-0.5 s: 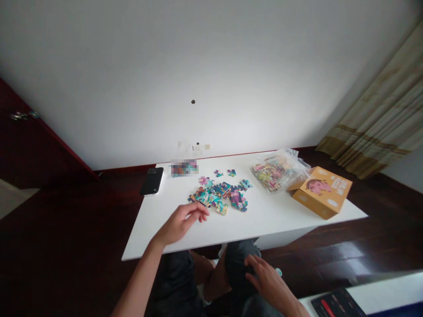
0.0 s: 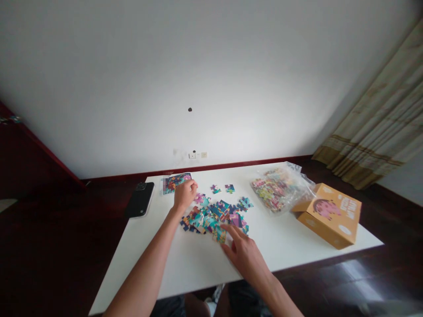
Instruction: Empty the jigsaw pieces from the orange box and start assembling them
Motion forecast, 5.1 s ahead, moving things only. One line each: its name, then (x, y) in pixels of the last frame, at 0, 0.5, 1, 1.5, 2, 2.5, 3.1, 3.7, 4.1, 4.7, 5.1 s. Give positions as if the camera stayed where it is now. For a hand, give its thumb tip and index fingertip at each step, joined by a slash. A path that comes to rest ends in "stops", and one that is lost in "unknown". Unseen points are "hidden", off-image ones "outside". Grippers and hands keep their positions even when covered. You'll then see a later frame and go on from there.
yellow-green jigsaw piece: (220, 235) (226, 187) (233, 189) (232, 191) (231, 187) (233, 190) (232, 183) (230, 183) stops
teal patterned jigsaw piece: (229, 188) (229, 188) (229, 188) (229, 188) (229, 188) (229, 188) (228, 179) stops
left hand: (194, 182)/(198, 185) (194, 185)/(198, 189) (193, 184)/(197, 188) (194, 185)/(197, 188) (194, 185)/(197, 188) (203, 189)/(202, 195) (206, 188)/(200, 197) (200, 183)/(194, 192) stops
right hand: (223, 241)/(218, 225) (230, 189)/(227, 183) (239, 190)/(232, 185) (233, 195)/(229, 190) (231, 189)/(226, 185) (234, 194)/(228, 187) (233, 186)/(228, 173) (231, 188)/(228, 179) stops

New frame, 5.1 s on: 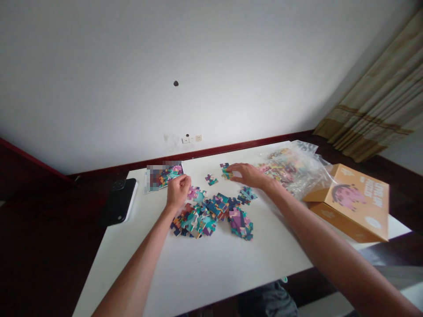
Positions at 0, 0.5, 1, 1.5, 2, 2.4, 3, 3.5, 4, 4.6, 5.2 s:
right hand: (230, 178)/(225, 172) (230, 178)/(224, 175) (229, 182)/(224, 170) (228, 184)/(224, 174) (224, 180)/(221, 173) (260, 204)/(257, 199) (266, 214)/(265, 212) (267, 214)/(266, 211) (266, 216)/(263, 211) (265, 214)/(263, 212) (239, 187)/(234, 186)

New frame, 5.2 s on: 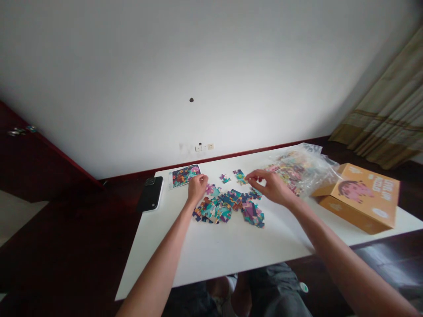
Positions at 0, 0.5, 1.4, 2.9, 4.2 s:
pink jigsaw piece: (210, 188) (210, 188) (207, 175) (241, 164) (237, 170)
left hand: (206, 177)/(204, 185) (203, 176)/(202, 184) (209, 178)/(205, 180) (213, 185)/(207, 193) (208, 183)/(206, 190)
right hand: (249, 180)/(245, 180) (243, 166)/(239, 166) (238, 163)/(236, 160) (243, 164)/(241, 160) (239, 168)/(237, 165)

